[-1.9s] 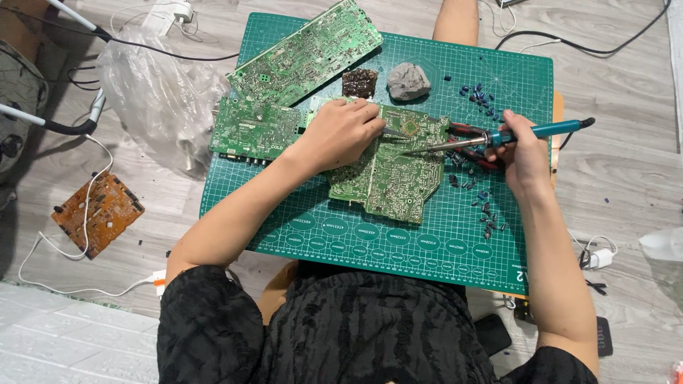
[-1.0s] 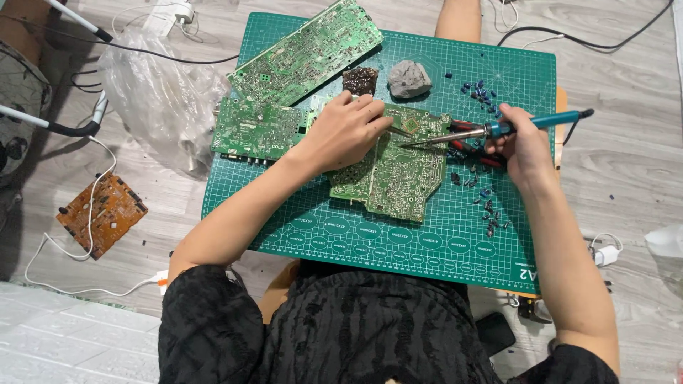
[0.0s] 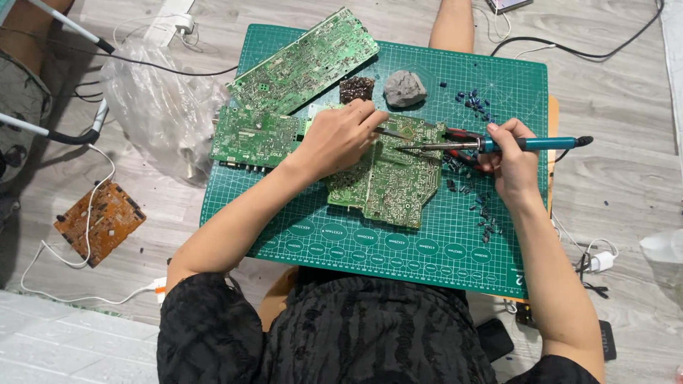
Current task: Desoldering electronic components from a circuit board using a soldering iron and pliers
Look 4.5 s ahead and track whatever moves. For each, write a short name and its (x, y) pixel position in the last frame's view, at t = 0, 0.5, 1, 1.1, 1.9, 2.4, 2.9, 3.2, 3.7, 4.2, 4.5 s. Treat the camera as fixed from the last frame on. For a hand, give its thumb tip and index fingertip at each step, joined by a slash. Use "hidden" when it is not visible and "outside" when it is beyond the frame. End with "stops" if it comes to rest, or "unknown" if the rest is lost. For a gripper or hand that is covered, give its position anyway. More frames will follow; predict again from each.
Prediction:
left hand: (377, 126)/(377, 118) (382, 130)/(375, 124) (378, 133)/(370, 129) stops
right hand: (492, 123)/(498, 141) (500, 122)/(503, 142) (519, 116)/(502, 139) stops

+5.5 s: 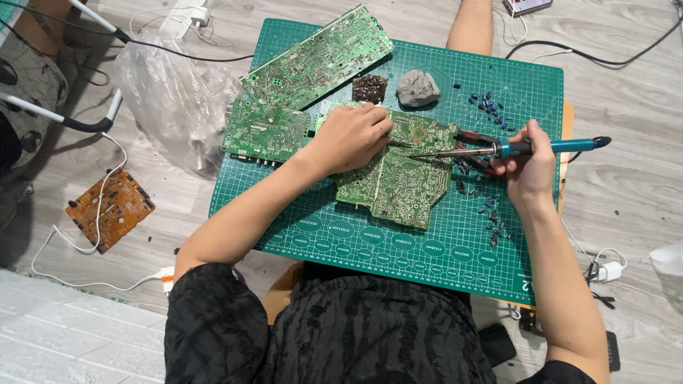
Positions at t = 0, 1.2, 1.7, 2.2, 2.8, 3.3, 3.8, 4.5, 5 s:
metal tweezers: (395, 144) (372, 148) stops
thin black cable: (174, 52) (174, 52) (174, 52) (183, 31) (177, 64) (169, 65) stops
left hand: (389, 135)/(381, 131) (219, 39)/(235, 47) (209, 54)/(224, 61) (174, 29)/(201, 12) (221, 36)/(246, 50) (221, 16)/outside (321, 53)/(334, 40) (358, 102)/(369, 99) (370, 131)/(366, 128)

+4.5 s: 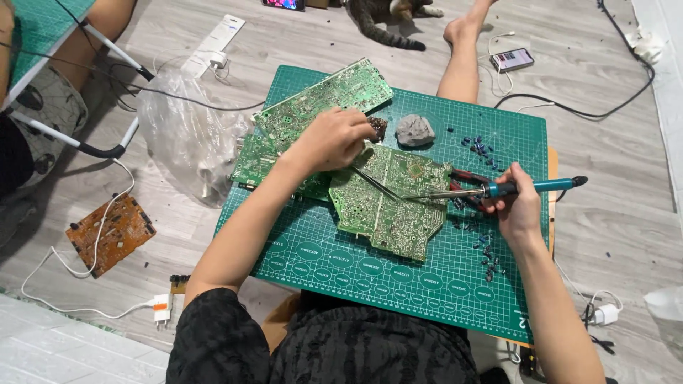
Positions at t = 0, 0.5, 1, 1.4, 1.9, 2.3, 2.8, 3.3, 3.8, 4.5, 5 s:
left hand: (362, 137)/(372, 135) (372, 164)/(368, 161) (366, 181)/(366, 164) (363, 164)/(363, 162) (367, 158)/(363, 156) (362, 161)/(361, 158) (357, 161)/(357, 161) (356, 166)/(358, 166) (360, 167)/(360, 165) (361, 161)/(358, 159) (363, 159)/(358, 160)

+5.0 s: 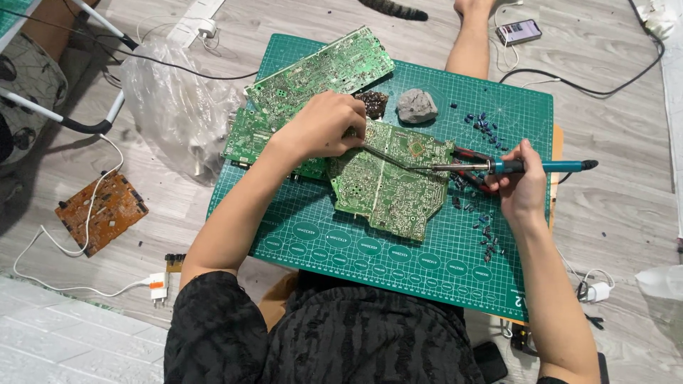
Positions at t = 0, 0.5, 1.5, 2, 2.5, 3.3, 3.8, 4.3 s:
left hand: (361, 140)/(356, 141) (360, 135)/(355, 136) (361, 120)/(357, 126) (358, 120)/(368, 109) (356, 85)/(364, 54) (341, 67)/(348, 64) (341, 76)/(335, 87) (345, 82)/(317, 108)

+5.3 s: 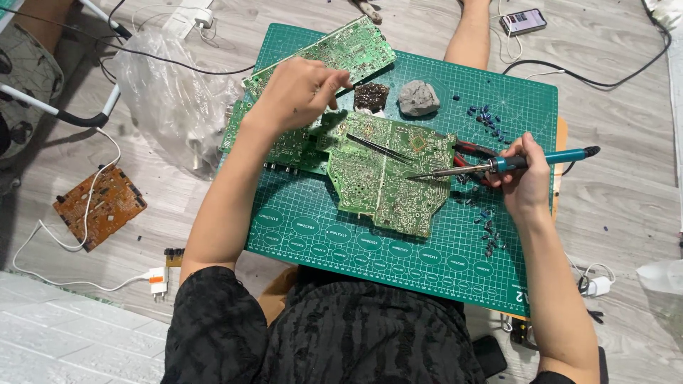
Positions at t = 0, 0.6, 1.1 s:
left hand: (345, 73)/(342, 91) (362, 97)/(348, 102) (362, 97)/(339, 105)

